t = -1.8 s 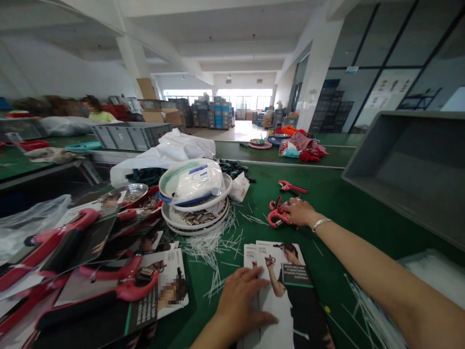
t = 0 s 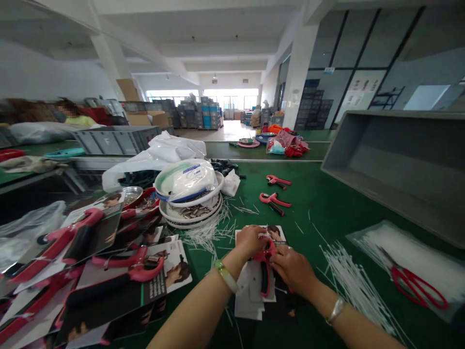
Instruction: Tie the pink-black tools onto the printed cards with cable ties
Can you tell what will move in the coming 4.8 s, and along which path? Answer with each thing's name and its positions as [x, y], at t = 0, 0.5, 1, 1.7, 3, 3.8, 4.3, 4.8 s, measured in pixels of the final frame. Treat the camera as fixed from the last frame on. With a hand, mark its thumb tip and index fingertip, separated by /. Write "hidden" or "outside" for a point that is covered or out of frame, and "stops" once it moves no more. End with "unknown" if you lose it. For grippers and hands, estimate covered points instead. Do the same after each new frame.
pink-black hand gripper: [278, 181] [278, 181] [278, 181] [278, 181] [278, 181] [278, 181] [278, 181] [273, 190]
left hand: [269, 238]/[265, 233] [267, 247]/[270, 248] [267, 247]/[269, 249] [268, 254]/[272, 252] [268, 252]/[271, 257] [266, 264]/[261, 256] [266, 264]/[265, 258] [265, 264]/[265, 258]
right hand: [273, 261]/[271, 265] [268, 254]/[269, 259] [267, 256]/[270, 261] [268, 255]/[270, 260] [262, 253]/[263, 256] [272, 272]/[267, 278] [280, 191]/[279, 190] [273, 198]/[273, 200]

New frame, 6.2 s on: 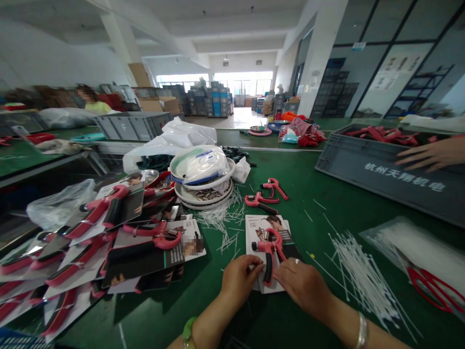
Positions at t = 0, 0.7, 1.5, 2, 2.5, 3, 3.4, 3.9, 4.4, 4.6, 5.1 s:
white cable tie: [267, 267] [271, 260] [272, 260] [272, 260] [272, 260] [268, 261] [273, 261] [278, 269] [269, 270] [265, 261] [269, 257]
left hand: [261, 266]/[262, 266] [261, 261]/[266, 258] [263, 262]/[267, 260] [262, 262]/[267, 259] [263, 261]/[268, 260] [269, 266]/[272, 263] [271, 265]/[271, 265] [271, 271]/[273, 266] [269, 276]/[271, 259] [264, 264]/[263, 250] [263, 261]/[266, 258]
right hand: [277, 276]/[274, 278] [275, 262]/[275, 266] [275, 262]/[275, 267] [274, 261]/[275, 267] [273, 260]/[274, 267] [269, 266]/[273, 273] [274, 260]/[274, 270] [288, 267]/[284, 272] [272, 270]/[274, 280] [268, 260]/[273, 272] [270, 264]/[271, 274]

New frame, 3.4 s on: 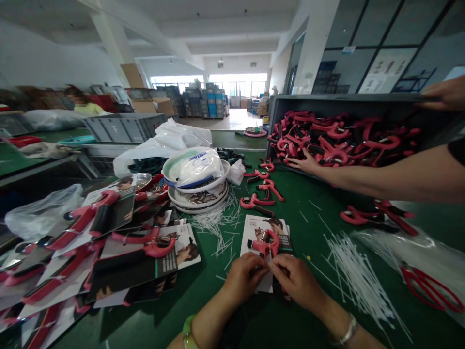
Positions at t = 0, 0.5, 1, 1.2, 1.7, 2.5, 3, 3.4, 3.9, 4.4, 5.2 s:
pink-black hand gripper: [267, 250] [271, 253] [270, 253] [270, 248] [268, 248] [271, 254] [274, 253] [275, 253] [273, 257] [272, 257] [270, 262]
printed card: [267, 252] [267, 252] [269, 255] [268, 251] [267, 250] [270, 254] [272, 256] [271, 256] [267, 258] [268, 256] [269, 262]
white cable tie: [269, 265] [274, 273] [265, 275] [261, 265] [265, 260] [270, 282] [269, 273] [268, 266] [267, 258] [267, 258] hidden
red-handled scissors: [426, 284] [426, 284] [426, 284] [426, 284] [426, 284] [426, 284] [435, 294] [385, 290] [305, 283] [301, 282] [309, 294]
left hand: [267, 269]/[267, 269] [267, 275]/[269, 270] [265, 280]/[267, 263] [260, 269]/[259, 253] [259, 265]/[261, 261] [256, 267]/[261, 257] [270, 262]/[271, 261] [270, 259]/[271, 260] [267, 261]/[267, 267] [267, 262]/[266, 269] [241, 248]/[241, 242]
right hand: [270, 264]/[270, 274] [284, 271]/[280, 276] [268, 274]/[270, 285] [263, 265]/[269, 276] [266, 269]/[267, 279] [298, 283]/[295, 285] [424, 287]/[430, 290] unknown

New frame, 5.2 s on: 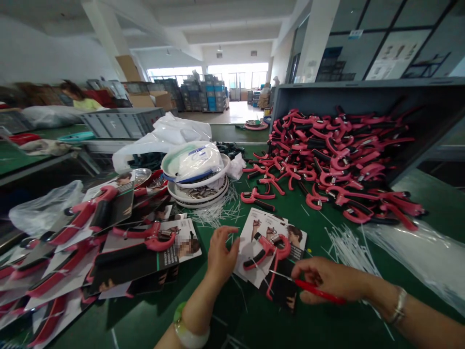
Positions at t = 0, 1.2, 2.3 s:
red-handled scissors: [309, 287] [316, 277] [309, 267]
left hand: [241, 242]/[241, 236] [259, 266]/[254, 258] [260, 264]/[255, 260]
right hand: [300, 302]/[294, 287] [302, 284]/[304, 278] [288, 274]/[299, 274]

